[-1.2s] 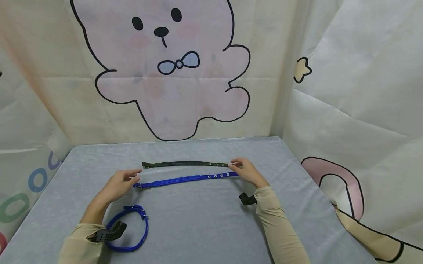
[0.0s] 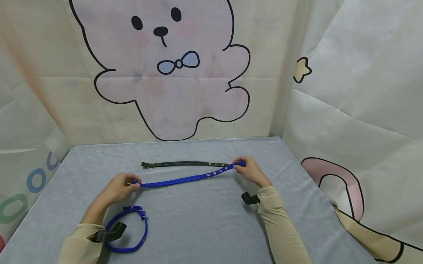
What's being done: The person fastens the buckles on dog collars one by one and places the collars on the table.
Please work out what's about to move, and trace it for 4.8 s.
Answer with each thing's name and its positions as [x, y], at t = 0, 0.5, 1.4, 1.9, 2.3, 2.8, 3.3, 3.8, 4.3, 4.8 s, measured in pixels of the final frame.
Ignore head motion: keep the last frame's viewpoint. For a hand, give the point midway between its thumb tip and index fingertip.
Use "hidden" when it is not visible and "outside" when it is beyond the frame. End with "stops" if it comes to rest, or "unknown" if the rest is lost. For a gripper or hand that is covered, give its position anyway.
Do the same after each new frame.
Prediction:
blue dog collar: [186, 180] [187, 185] [186, 193] [186, 197] [186, 201] [184, 208] [183, 216] stops
left hand: [142, 185] [145, 176] [144, 168] [148, 168] [151, 169] [154, 171] [160, 174] [167, 176] [173, 178] [177, 182]
right hand: [236, 166] [232, 164] [223, 166] [220, 166] [215, 168] [206, 174] [201, 178] [196, 184] [192, 188] [190, 189]

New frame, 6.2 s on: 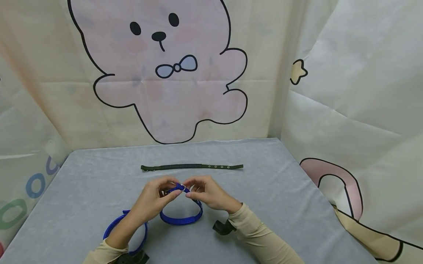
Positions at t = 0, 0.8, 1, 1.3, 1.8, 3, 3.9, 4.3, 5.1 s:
right hand: [186, 192] [183, 192] [183, 192] [185, 190] [185, 190] [186, 187] [187, 184] stops

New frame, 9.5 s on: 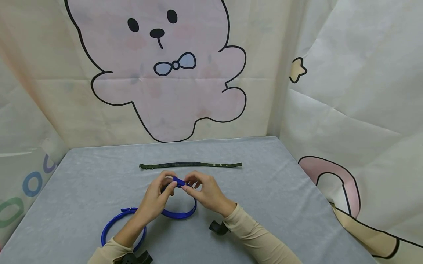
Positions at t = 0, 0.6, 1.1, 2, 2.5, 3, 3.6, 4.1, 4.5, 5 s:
left hand: [179, 181] [180, 182] [185, 187] [186, 192] [188, 196] [186, 189] stops
right hand: [185, 186] [182, 186] [183, 185] [181, 188] [185, 182] [193, 172] [192, 173] stops

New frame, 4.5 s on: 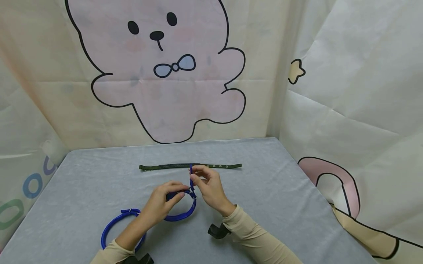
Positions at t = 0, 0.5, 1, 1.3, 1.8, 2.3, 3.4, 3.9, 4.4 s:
left hand: [190, 192] [188, 192] [187, 192] [186, 191] [182, 190] stops
right hand: [192, 173] [190, 176] [186, 180] [185, 181] [186, 181] [186, 179] [187, 181] stops

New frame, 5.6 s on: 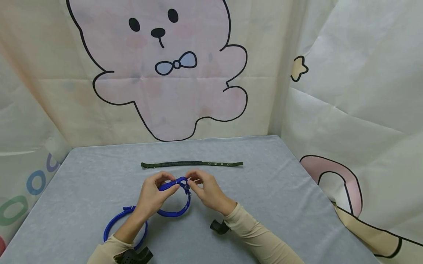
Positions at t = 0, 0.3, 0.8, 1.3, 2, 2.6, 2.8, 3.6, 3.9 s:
blue dog collar: [171, 214] [171, 214] [171, 213] [169, 212] [171, 214] [169, 222] [169, 224] [170, 235] [169, 238]
left hand: [180, 184] [180, 184] [180, 184] [174, 179] [170, 179] [167, 188] [167, 190] [166, 203] [166, 207]
right hand: [188, 181] [187, 183] [183, 185] [182, 181] [185, 180] [182, 188] [182, 191] [182, 203] [181, 206]

